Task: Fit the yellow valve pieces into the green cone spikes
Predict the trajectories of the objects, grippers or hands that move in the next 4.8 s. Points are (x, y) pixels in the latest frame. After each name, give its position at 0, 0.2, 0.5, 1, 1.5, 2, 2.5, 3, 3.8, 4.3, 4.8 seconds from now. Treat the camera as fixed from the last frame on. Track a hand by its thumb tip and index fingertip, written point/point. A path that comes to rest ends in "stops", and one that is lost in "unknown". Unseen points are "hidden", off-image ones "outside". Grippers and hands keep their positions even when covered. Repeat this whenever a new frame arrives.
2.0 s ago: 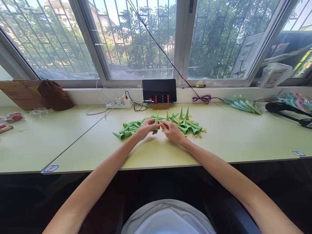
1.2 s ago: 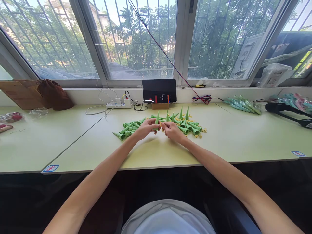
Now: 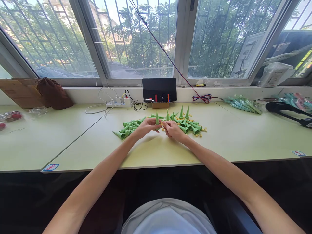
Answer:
green cone spike: (157, 120) (157, 119) (156, 118) (148, 113) (149, 118) (151, 119) (159, 122) stops
green cone spike: hidden hidden hidden hidden hidden hidden hidden hidden (155, 124) (155, 119) (150, 112)
left hand: (162, 126)/(163, 123) (163, 126)/(163, 123) (162, 123)/(161, 122) (152, 114)/(149, 120) (153, 119)/(150, 124) (153, 120)/(152, 122) (159, 123)/(159, 123) (155, 124)/(159, 120) (154, 126)/(154, 126) (154, 121)/(154, 121) (156, 115)/(153, 117)
right hand: (161, 121)/(167, 128) (161, 119)/(167, 128) (162, 118)/(167, 127) (165, 117)/(167, 126) (163, 120)/(166, 128) (161, 122)/(165, 129) (157, 135)/(163, 138) (158, 135)/(163, 139) (160, 131)/(159, 132) (161, 132)/(158, 129) (161, 133)/(158, 133)

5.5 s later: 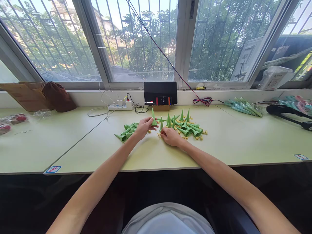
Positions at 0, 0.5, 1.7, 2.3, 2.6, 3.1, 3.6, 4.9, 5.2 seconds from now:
green cone spike: (154, 118) (155, 120) (158, 121) stops
small yellow valve piece: (160, 134) (162, 131) (163, 123) (163, 123) (163, 123) (163, 124) (162, 124) stops
left hand: (156, 118)/(157, 120) (157, 119)/(158, 121) (160, 123)/(161, 124) (160, 123)/(160, 124) (160, 123)/(160, 124) (160, 123)/(160, 124) (159, 122)/(160, 124) (160, 124)/(161, 126) (161, 125)/(162, 126)
right hand: (162, 134)/(161, 136) (164, 128)/(163, 132) (165, 124)/(164, 126) (165, 124)/(163, 126) (165, 125)/(163, 126) (164, 125)/(162, 127) (164, 127)/(162, 127) (164, 129)/(161, 129) (163, 129)/(161, 130)

